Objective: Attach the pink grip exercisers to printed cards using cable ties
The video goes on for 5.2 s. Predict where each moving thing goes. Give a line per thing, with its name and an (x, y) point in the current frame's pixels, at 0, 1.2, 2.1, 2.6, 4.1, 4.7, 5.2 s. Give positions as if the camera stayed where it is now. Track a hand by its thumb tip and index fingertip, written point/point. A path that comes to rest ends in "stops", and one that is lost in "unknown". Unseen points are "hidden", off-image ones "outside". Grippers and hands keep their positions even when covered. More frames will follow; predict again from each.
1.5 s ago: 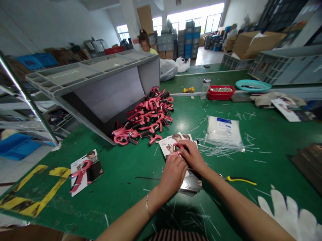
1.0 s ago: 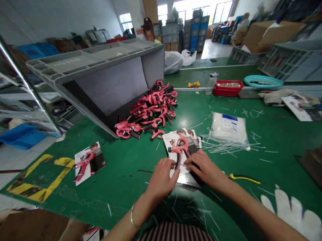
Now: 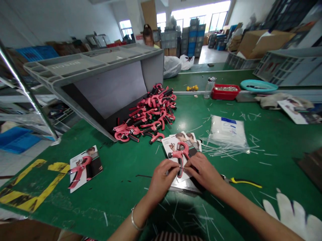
pink grip exerciser on printed card: (182, 153) (183, 154) (177, 155) (185, 155) (172, 144) (163, 140) (116, 156)
yellow-handled cutting pliers: (233, 181) (233, 181) (233, 181) (241, 177) (193, 180) (188, 161) (230, 186)
left hand: (179, 169)/(182, 169) (180, 170)/(181, 175) (164, 160)/(163, 157) (181, 160)/(179, 155) (171, 150)/(170, 151) (170, 151)/(166, 147) unknown
right hand: (185, 167)/(186, 170) (183, 172)/(184, 172) (221, 190)/(222, 170) (247, 176)/(226, 177) (203, 182)/(193, 171) (192, 169)/(187, 155) (232, 196)/(231, 185)

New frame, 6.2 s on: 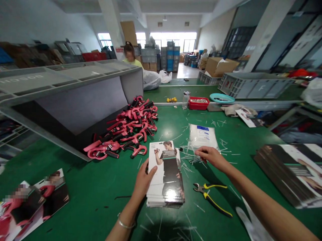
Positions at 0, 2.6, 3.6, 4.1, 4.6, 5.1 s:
printed card: (165, 169) (136, 182) (141, 181) (139, 183) (136, 183) (142, 181)
white cable tie: (194, 156) (143, 173) (145, 174) (143, 177) (142, 177) (150, 177)
left hand: (156, 166)/(153, 158) (137, 182)/(136, 180) (143, 189)/(142, 192) (140, 186)/(141, 188) (137, 185)/(138, 179) (137, 183)/(137, 175)
right hand: (196, 153)/(197, 156) (148, 174)/(145, 173) (149, 176)/(145, 175) (150, 178)/(143, 179) (146, 180)/(142, 178) (157, 174)/(157, 175)

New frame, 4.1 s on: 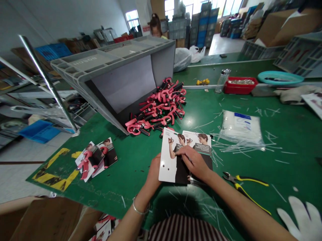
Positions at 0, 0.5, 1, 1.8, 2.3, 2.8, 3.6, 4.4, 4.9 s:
printed card: (175, 157) (172, 156) (175, 156) (190, 151) (180, 148) (191, 155) (184, 156) stops
white cable tie: hidden hidden hidden (228, 136) (221, 142) (200, 133) (177, 142) (176, 143) (173, 149)
left hand: (172, 161)/(172, 163) (170, 159)/(170, 155) (170, 158)/(168, 151) (176, 160)/(174, 158) (164, 140)/(165, 139) (173, 148)/(173, 147) (173, 150)/(173, 147) (176, 153)/(176, 149) (164, 145)/(166, 144)
right hand: (183, 155)/(176, 155) (179, 157)/(175, 154) (190, 154)/(189, 154) (236, 137)/(234, 138) (223, 133)/(219, 136) (206, 128)/(207, 129) (178, 138)/(179, 141) (178, 141)/(175, 141) (175, 146)/(175, 148)

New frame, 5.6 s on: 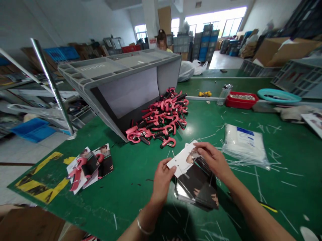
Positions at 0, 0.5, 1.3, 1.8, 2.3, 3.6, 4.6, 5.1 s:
printed card: (189, 167) (196, 164) (197, 167) stops
pink grip exerciser: (168, 142) (167, 141) (199, 161) (197, 161) stops
left hand: (177, 168)/(173, 161) (168, 146)/(168, 145) (191, 155)/(190, 155) (200, 154)/(202, 154) (198, 158)/(201, 158) stops
right hand: (199, 149)/(194, 146) (218, 165)/(212, 164) (205, 165)/(210, 171) (198, 168)/(196, 168) (199, 161)/(198, 163) (198, 164)/(197, 166) stops

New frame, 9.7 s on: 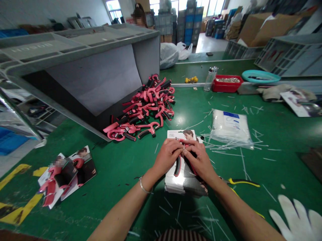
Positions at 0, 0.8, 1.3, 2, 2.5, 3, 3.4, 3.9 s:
left hand: (183, 149)/(186, 150) (180, 157)/(181, 160) unknown
right hand: (184, 150)/(182, 154) (187, 149)/(184, 142) (187, 151)/(184, 150) (193, 161)/(189, 159) (188, 169)/(186, 168) (190, 170)/(190, 171) (187, 169)/(184, 166) (185, 170)/(182, 172)

